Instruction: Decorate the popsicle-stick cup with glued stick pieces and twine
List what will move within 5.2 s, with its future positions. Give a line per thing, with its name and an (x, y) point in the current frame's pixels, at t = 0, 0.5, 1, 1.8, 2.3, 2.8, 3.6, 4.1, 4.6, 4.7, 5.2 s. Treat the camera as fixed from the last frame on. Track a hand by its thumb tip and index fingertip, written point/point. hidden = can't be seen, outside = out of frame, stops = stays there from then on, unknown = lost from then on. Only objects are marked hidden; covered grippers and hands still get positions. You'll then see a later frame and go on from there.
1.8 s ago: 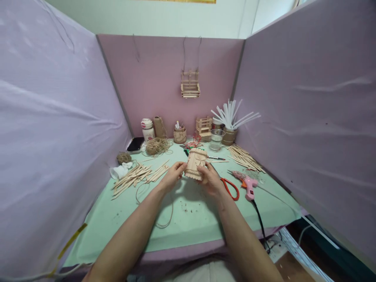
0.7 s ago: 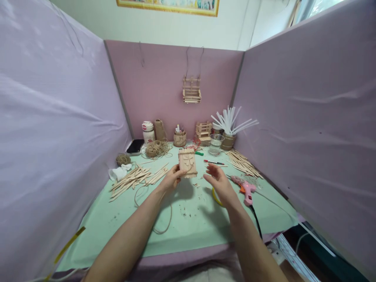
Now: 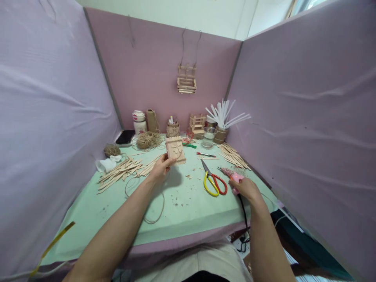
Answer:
popsicle-stick cup: (176, 150) (177, 152) (180, 154) (181, 155) stops
pink hot glue gun: (235, 179) (235, 166) (208, 167) (204, 169) (204, 169) (203, 170) (202, 171) (238, 166) (231, 170) stops
left hand: (176, 158)/(174, 154) (177, 160)/(176, 155) (180, 161)/(178, 157) (182, 163)/(178, 157) (182, 163)/(179, 156) (182, 163)/(179, 156) (182, 163)/(178, 156) (181, 162)/(177, 156) (180, 161)/(178, 157) (181, 162)/(178, 157) (183, 163)/(180, 157)
right hand: (230, 180)/(236, 191) (228, 168)/(228, 172) (203, 174)/(201, 174) (200, 175)/(197, 174) (200, 175)/(197, 175) unknown

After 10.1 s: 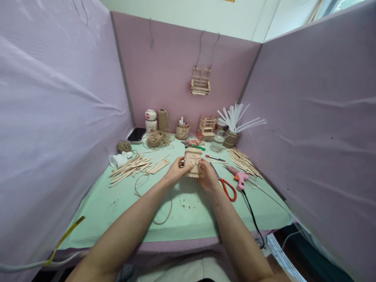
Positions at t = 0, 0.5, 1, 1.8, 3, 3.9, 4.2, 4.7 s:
popsicle-stick cup: (193, 162) (193, 162) (193, 162) (195, 163) (194, 163) (203, 158) (204, 159) (197, 162)
left hand: (194, 165)/(188, 158) (193, 165)/(188, 158) (194, 164)/(189, 158) (196, 168)/(189, 158) (195, 164)/(191, 158) (194, 170)/(193, 165) (187, 163)/(188, 164) (185, 162)/(190, 159)
right hand: (198, 161)/(197, 157) (196, 164)/(201, 157) (197, 161)/(203, 156) (200, 162)/(204, 157) (200, 163)/(203, 157) (209, 160)/(211, 155) (209, 161)/(208, 156) (203, 163)/(200, 158)

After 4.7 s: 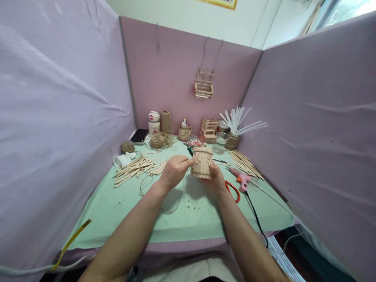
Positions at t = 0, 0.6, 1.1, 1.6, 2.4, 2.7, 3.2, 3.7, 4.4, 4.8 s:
popsicle-stick cup: (202, 163) (197, 162) (197, 163) (196, 164) (194, 163) (195, 162) (197, 163) (195, 164) (183, 157) (187, 157)
loose length of twine: (160, 193) (147, 186) stops
left hand: (191, 163)/(196, 160) (189, 163)/(192, 153) (193, 166)/(191, 150) (195, 168)/(189, 149) (194, 163)/(194, 161) (192, 161)/(193, 162) (196, 164)/(196, 163) (191, 164)/(192, 164) (172, 160)/(190, 156) (183, 160)/(189, 154)
right hand: (208, 164)/(204, 159) (202, 163)/(203, 156) (201, 165)/(203, 157) (201, 165)/(203, 157) (200, 163)/(201, 156) (201, 163)/(201, 157) (201, 165)/(202, 157) (200, 166)/(199, 158) (205, 171)/(203, 171) (214, 165)/(207, 174)

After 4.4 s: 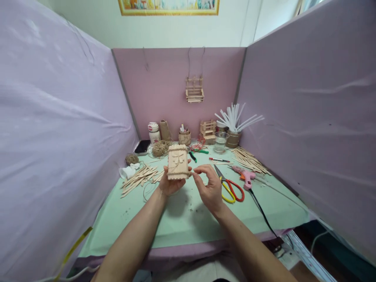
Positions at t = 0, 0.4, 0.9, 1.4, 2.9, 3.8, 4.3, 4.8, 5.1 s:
left hand: (167, 166)/(186, 160) (177, 165)/(185, 158) (186, 167)/(184, 158) (186, 168)/(184, 160) (187, 167)/(188, 159) (187, 166)/(185, 160) stops
right hand: (195, 172)/(194, 172) (206, 166)/(201, 175) (193, 167)/(190, 164) (193, 167)/(193, 170) (193, 166)/(196, 162) (195, 167)/(193, 167) (190, 168)/(188, 169) (191, 167)/(191, 167) (192, 166)/(192, 167)

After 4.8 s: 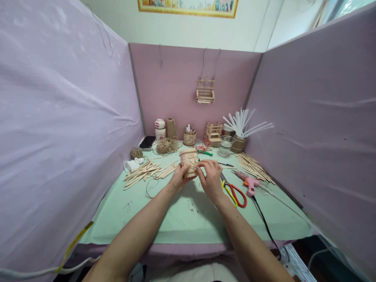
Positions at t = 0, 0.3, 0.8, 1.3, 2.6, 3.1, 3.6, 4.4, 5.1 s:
popsicle-stick cup: (189, 163) (189, 163) (190, 166) (189, 165) (181, 160) (182, 161) (185, 163) stops
pink hot glue gun: (250, 182) (250, 182) (250, 182) (250, 182) hidden (243, 173) (220, 176) (211, 180) (211, 181)
left hand: (190, 164)/(192, 160) (191, 164)/(190, 159) (194, 165)/(190, 161) (192, 164)/(189, 160) (186, 159)/(181, 156) (187, 160)/(182, 157) (189, 162)/(184, 157) stops
right hand: (198, 167)/(197, 167) (198, 166)/(197, 168) (197, 165)/(197, 166) (220, 166)/(220, 169) unknown

